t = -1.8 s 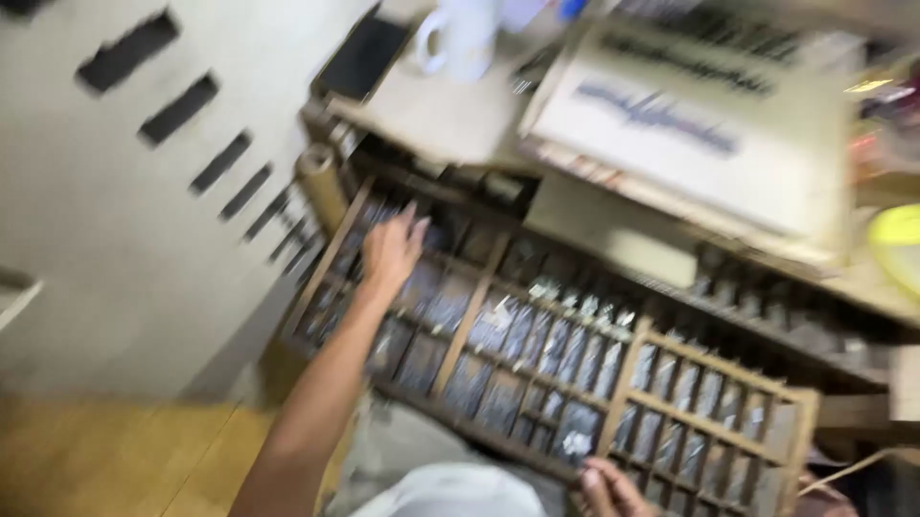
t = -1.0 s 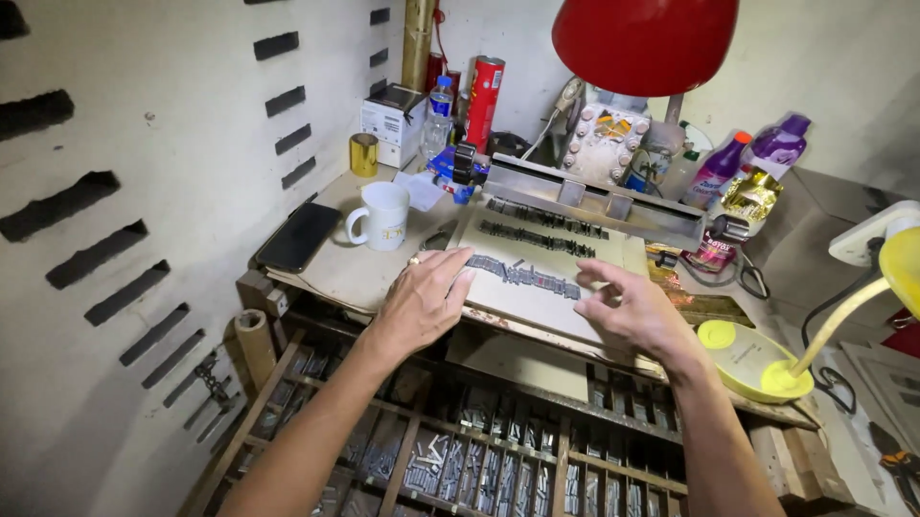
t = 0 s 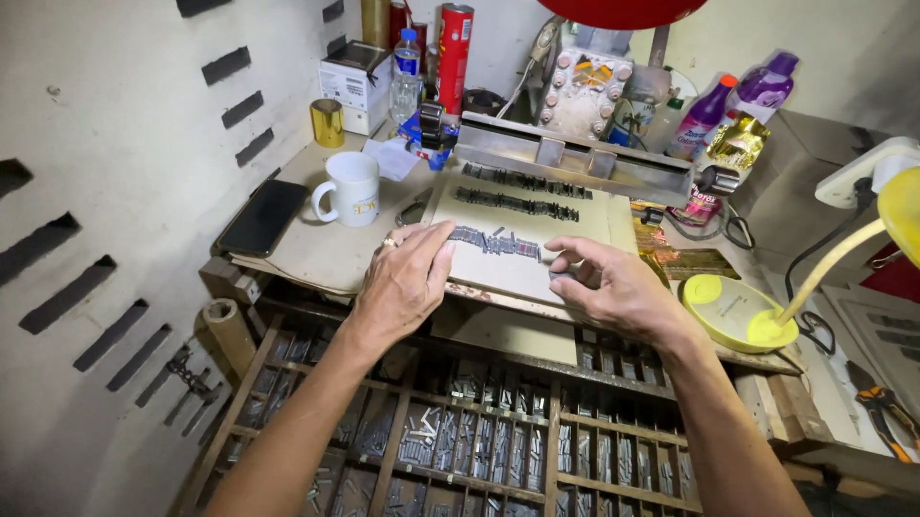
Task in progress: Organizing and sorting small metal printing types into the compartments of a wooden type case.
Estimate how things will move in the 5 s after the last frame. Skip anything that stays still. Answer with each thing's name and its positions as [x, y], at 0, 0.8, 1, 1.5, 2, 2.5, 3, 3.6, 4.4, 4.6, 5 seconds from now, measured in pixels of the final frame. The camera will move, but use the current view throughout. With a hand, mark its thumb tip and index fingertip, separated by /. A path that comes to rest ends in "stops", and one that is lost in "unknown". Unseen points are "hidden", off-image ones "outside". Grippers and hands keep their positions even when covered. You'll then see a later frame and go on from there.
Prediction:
small bunch of metal type: [556, 264] [563, 279] [562, 278] [558, 392] outside outside outside outside outside outside outside
left hand: [451, 249]/[459, 228] [454, 255]/[455, 216] [498, 291]/[507, 260] [538, 394]/[550, 382] outside/[536, 515] outside outside outside/[493, 515] outside outside outside
right hand: [559, 285]/[546, 247] [561, 298]/[571, 261] [557, 298]/[566, 264] [550, 419]/[554, 379] outside outside outside [503, 452]/[503, 433] outside outside outside

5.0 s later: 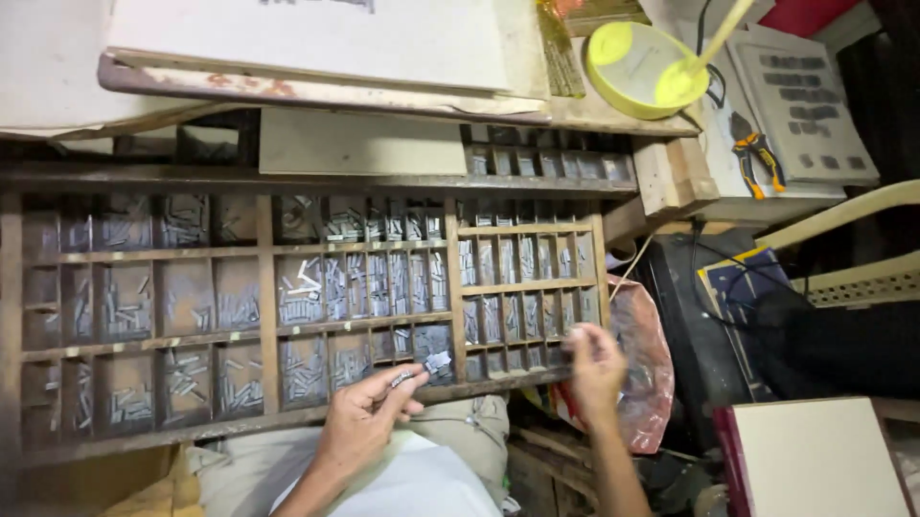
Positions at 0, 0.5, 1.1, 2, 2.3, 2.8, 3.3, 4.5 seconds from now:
small bunch of metal type: [404, 378] [414, 382] [422, 390] [425, 388] [430, 392] [439, 393] [445, 394] [490, 400]
left hand: [412, 385]/[421, 367] [427, 389]/[435, 373] [430, 396]/[440, 385] [435, 396]/[441, 377] [439, 399]/[445, 381] [449, 398]/[453, 386] [453, 396]/[460, 387] [477, 403]/[504, 386]
right hand: [572, 332]/[570, 326] [604, 315]/[605, 313] [615, 339]/[611, 331] [590, 322]/[590, 309] [590, 325]/[590, 316] [601, 315]/[596, 314] [583, 319]/[584, 312] [505, 360]/[497, 350]

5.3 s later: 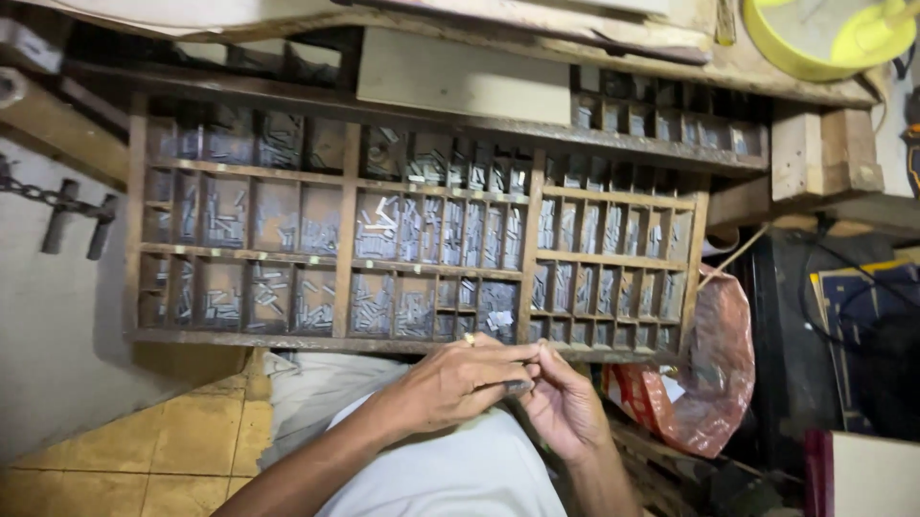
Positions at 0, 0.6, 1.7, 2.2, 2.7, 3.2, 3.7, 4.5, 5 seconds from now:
small bunch of metal type: [517, 386] [527, 388] [485, 347] [498, 364] [495, 364] [490, 366] stops
left hand: [513, 386]/[540, 369] [517, 390]/[549, 387] [493, 356]/[501, 347] [501, 373]/[517, 358] [492, 371]/[507, 349] [494, 372]/[507, 353] stops
right hand: [540, 352]/[542, 348] [551, 347]/[546, 338] [553, 354]/[551, 342] [516, 380]/[514, 358] [505, 374]/[506, 354] [504, 376]/[503, 359] stops

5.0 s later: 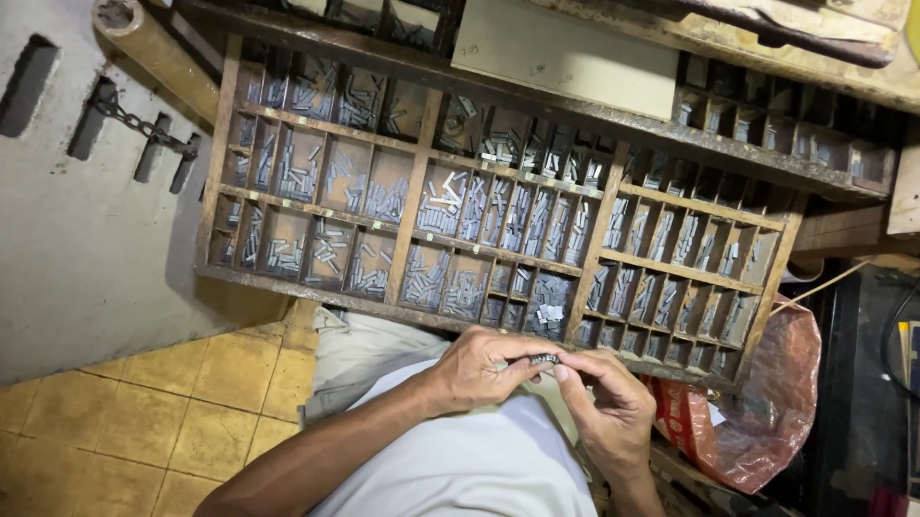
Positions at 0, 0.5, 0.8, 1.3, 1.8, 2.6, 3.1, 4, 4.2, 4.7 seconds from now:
small bunch of metal type: [543, 359] [541, 364] [545, 362] [544, 356] [540, 358] [550, 366] [548, 357] [550, 343] [551, 342] [547, 332]
left hand: [546, 367]/[562, 350] [550, 372]/[565, 357] [550, 373]/[565, 355] [537, 361]/[560, 344] [533, 360]/[556, 347] [544, 368]/[555, 360] [551, 363]/[565, 360] [542, 347]/[563, 347] [541, 344]/[562, 346] [553, 342]/[560, 326]
right hand: [559, 373]/[558, 355] [561, 376]/[559, 363] [574, 373]/[567, 366] [562, 373]/[562, 343] [559, 369]/[558, 358] [568, 377]/[564, 365] [566, 361]/[556, 356] [575, 342]/[567, 338] [576, 341]/[574, 336] [576, 333]/[572, 324]

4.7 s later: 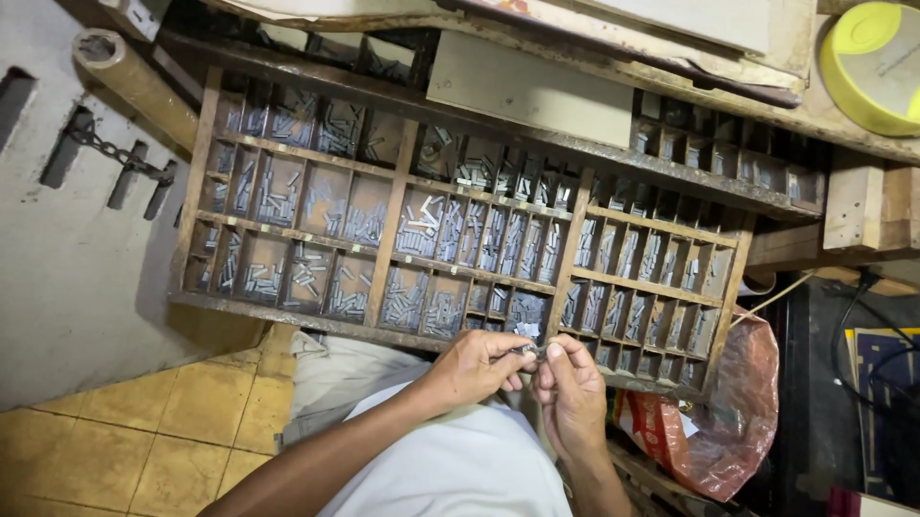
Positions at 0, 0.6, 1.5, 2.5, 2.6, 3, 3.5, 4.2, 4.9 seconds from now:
small bunch of metal type: [525, 349] [521, 331] [532, 351] [457, 302] [453, 309] [468, 341] [540, 361] [526, 346] [522, 364]
left hand: [531, 359]/[537, 343] [529, 339]/[535, 327] [536, 361]/[549, 352] [467, 309]/[471, 295] [459, 313]/[463, 300] [472, 344]/[479, 330] [530, 364]/[552, 341] [523, 356]/[540, 333] [509, 356]/[535, 349]
right hand: [553, 350]/[549, 341] [581, 326]/[578, 329] [566, 333]/[556, 335] [586, 294]/[582, 295] [547, 338]/[540, 333] [520, 339]/[520, 336] [559, 354]/[553, 346] [581, 303]/[573, 308] [539, 353]/[536, 338]

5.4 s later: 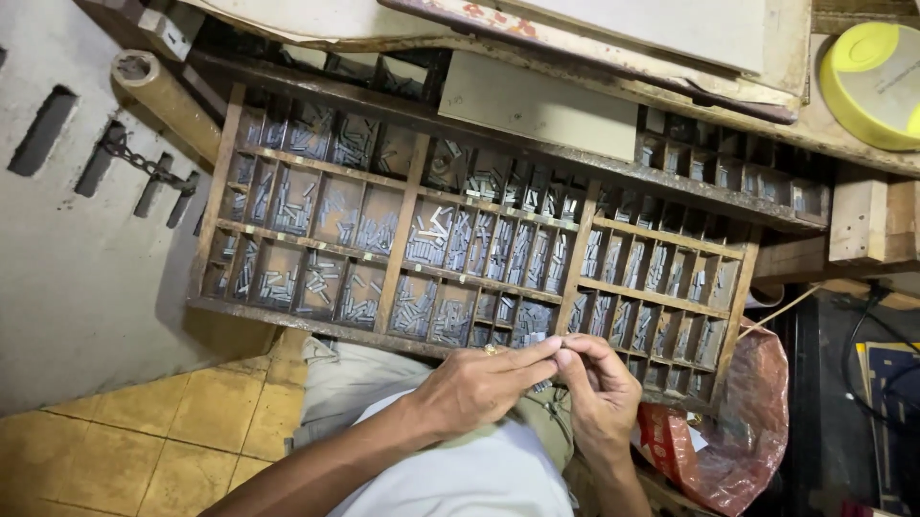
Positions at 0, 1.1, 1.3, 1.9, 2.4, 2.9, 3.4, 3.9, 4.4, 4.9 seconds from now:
small bunch of metal type: [542, 382] [523, 357] [539, 358] [537, 368] [517, 352] [526, 360] [528, 363] [521, 356] stops
left hand: [523, 369]/[556, 361] [532, 372]/[541, 364] [540, 371]/[553, 360] [532, 376]/[552, 351] [523, 362]/[536, 350] [528, 367]/[548, 352] [525, 371]/[545, 350] [521, 363]/[532, 351] [522, 365]/[535, 361] [522, 364]/[535, 366]
right hand: [564, 358]/[562, 343] [690, 296]/[693, 282] [642, 314]/[642, 305] [545, 381]/[545, 361] [588, 346]/[586, 337] [598, 272]/[609, 254] [534, 376]/[532, 357] [581, 375]/[577, 367] [610, 400]/[636, 381] [612, 400]/[639, 376]

